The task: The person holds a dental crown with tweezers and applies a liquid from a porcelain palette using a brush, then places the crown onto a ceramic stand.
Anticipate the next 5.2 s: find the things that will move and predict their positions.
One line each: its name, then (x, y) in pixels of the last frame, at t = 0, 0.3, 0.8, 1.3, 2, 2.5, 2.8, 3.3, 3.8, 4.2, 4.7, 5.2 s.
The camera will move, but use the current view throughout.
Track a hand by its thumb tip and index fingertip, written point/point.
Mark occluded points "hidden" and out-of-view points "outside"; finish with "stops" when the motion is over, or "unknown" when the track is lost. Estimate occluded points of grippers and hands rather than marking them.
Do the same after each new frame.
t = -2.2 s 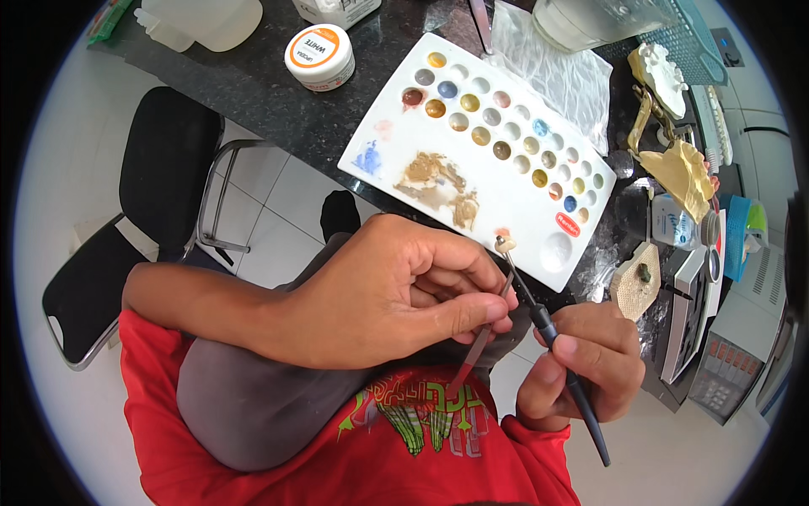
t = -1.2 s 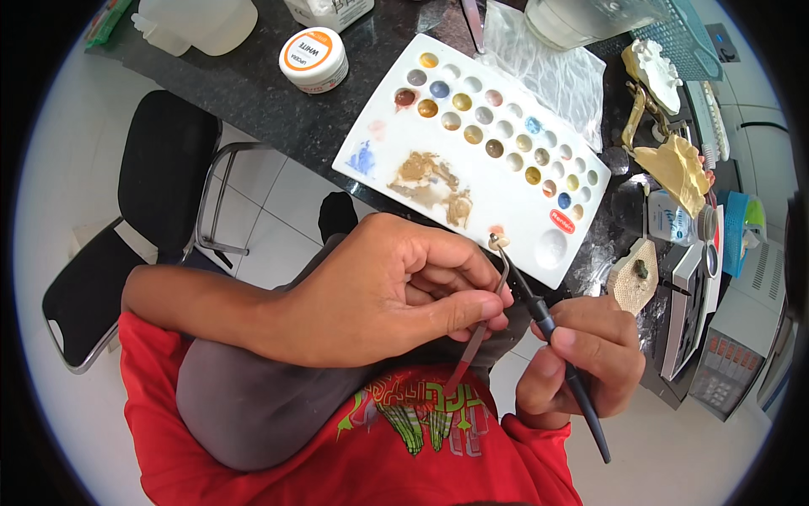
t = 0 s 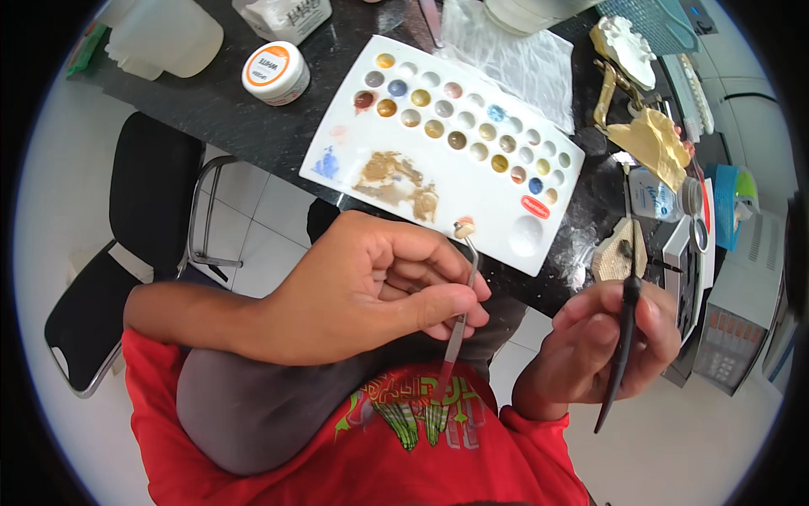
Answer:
black fine-tipped brush: (628, 316) (635, 325) (654, 305) (606, 314) (610, 315) (535, 333) (533, 335) (531, 336) (532, 331) (530, 336) (531, 329) (534, 329)
left hand: (457, 298)/(465, 294) (457, 305)/(456, 294) (450, 316)/(469, 292) (454, 306)/(468, 294) stops
right hand: (594, 326)/(644, 301) (623, 315)/(643, 284) (635, 290)/(651, 260) (572, 284)/(598, 272) (580, 295)/(609, 274) (492, 327)/(526, 305) (492, 323)/(524, 303) (488, 324)/(522, 302) (489, 323)/(523, 302) (493, 320)/(526, 302) (496, 313)/(523, 294) (499, 317)/(526, 295)

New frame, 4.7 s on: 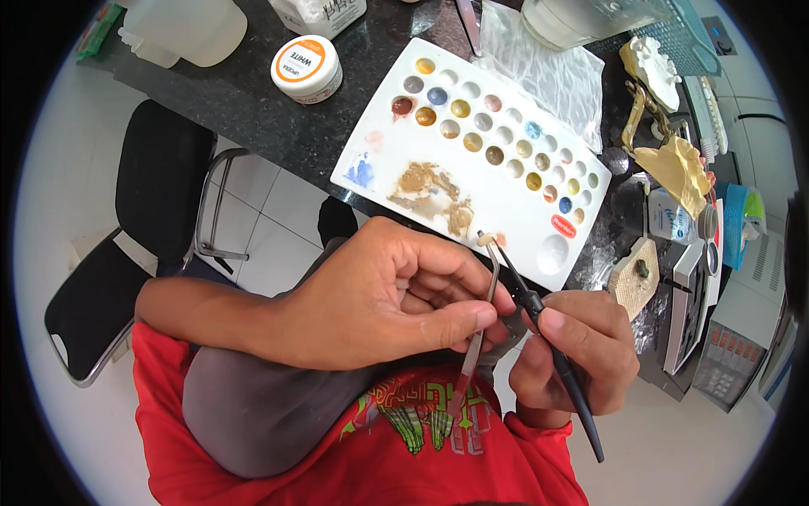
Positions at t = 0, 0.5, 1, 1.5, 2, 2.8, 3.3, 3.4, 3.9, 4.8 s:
black fine-tipped brush: (554, 345) (556, 346) (676, 274) (643, 200) (637, 196) (576, 354) (551, 346) stops
small ivory dental crown: (485, 238) (486, 238) (484, 258) (490, 266) (489, 263) (492, 250) (482, 244) stops
right hand: (519, 328)/(551, 313) (521, 332)/(553, 315) (658, 244)/(663, 210) (601, 168)/(608, 151) (595, 163)/(602, 149) (551, 356)/(582, 331) (514, 335)/(550, 325) stops

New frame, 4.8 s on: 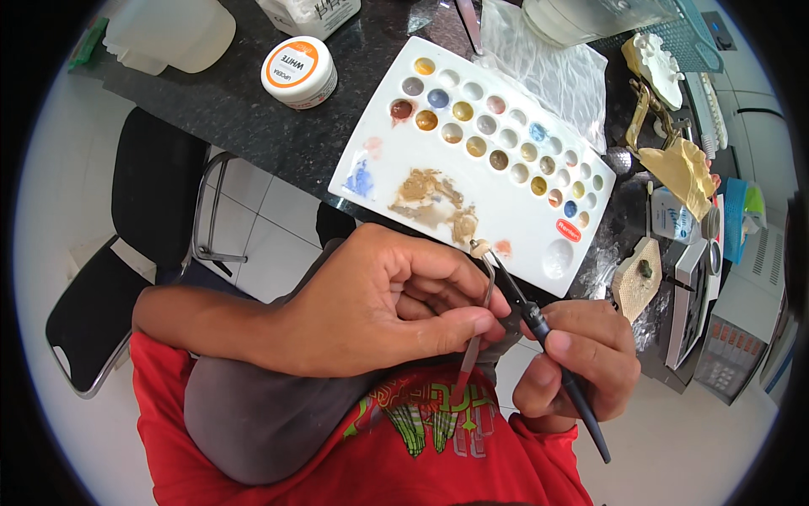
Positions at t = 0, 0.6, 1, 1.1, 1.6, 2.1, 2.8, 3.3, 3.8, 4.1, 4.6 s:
right hand: (515, 344)/(555, 334) (514, 346)/(553, 333) (518, 344)/(556, 334) (518, 344)/(557, 331) (513, 349)/(550, 339) (533, 362)/(563, 349) (520, 346)/(557, 338) stops

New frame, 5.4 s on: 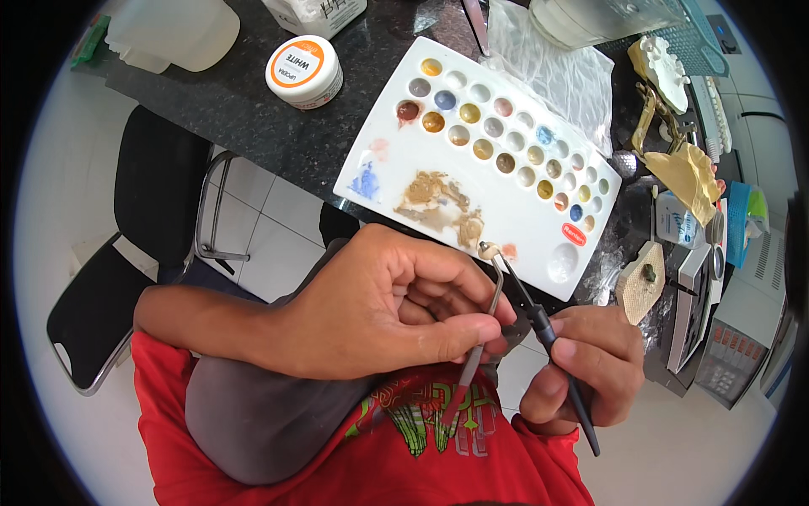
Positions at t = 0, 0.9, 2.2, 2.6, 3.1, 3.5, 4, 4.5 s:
black fine-tipped brush: (555, 353) (638, 324) (639, 229) (621, 342) (541, 350) (531, 341) (526, 343) (659, 310)
curved metal tweezers: (483, 339) (479, 329) (466, 325) (464, 335) (452, 344) (449, 341) (445, 338) (441, 334)
small ivory dental crown: (488, 250) (481, 243) (483, 228) (487, 227) (464, 214) stops
left hand: (479, 332)/(487, 320) (474, 323)/(490, 317) (462, 293)/(485, 317) (461, 297)/(484, 324) (447, 296)/(459, 325) unknown
right hand: (529, 348)/(564, 343) (615, 323)/(654, 296) (610, 183)/(613, 175) (593, 347)/(632, 313) (495, 349)/(548, 342) (477, 347)/(534, 331) (476, 347)/(530, 333) (624, 312)/(663, 291)

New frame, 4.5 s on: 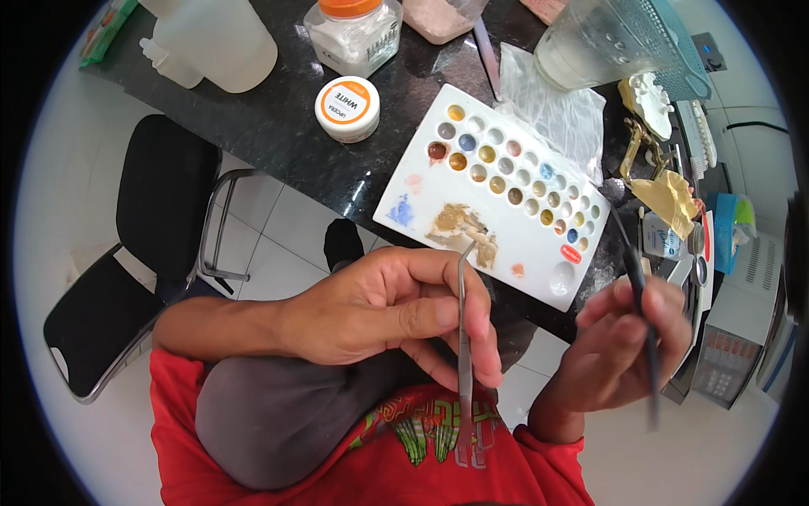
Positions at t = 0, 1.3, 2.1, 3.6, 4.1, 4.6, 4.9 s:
black fine-tipped brush: (643, 310) (624, 339) (560, 349) (560, 345) (590, 341) (561, 352) (559, 351)
small ivory dental crown: (479, 235) (502, 256) hidden hidden (505, 267) stops
left hand: (461, 304)/(471, 329) (471, 333)/(481, 348) unknown
right hand: (614, 314)/(646, 294) (595, 346)/(631, 316) (535, 348)/(572, 340) (531, 347)/(568, 338) (562, 361)/(595, 342) (533, 361)/(573, 347) (527, 363)/(570, 349)

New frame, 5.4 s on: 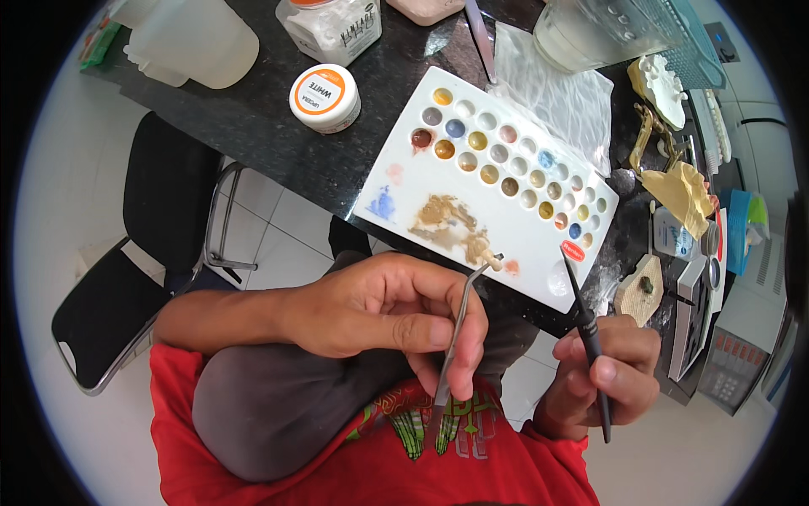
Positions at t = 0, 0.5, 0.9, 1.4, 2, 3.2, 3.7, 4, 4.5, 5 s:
black fine-tipped brush: (592, 343) (552, 351) (551, 348) (555, 347) (553, 347) (532, 343) (524, 339) (533, 341) (549, 346) (546, 346)
curved metal tweezers: (450, 352) (442, 350) (442, 350) (442, 350) (442, 349) (435, 363) stops
small ivory dental crown: (494, 261) (490, 253) (490, 254) (489, 254) (488, 255) (471, 237) (468, 235) (470, 235) (475, 241) (482, 248)
right hand: (539, 380)/(585, 361) (522, 362)/(568, 355) (522, 359)/(566, 352) (528, 359)/(569, 352) (532, 355)/(569, 347) (500, 351)/(546, 352) (492, 348)/(534, 346) (495, 351)/(541, 348) (513, 354)/(561, 354) (515, 353)/(559, 349)

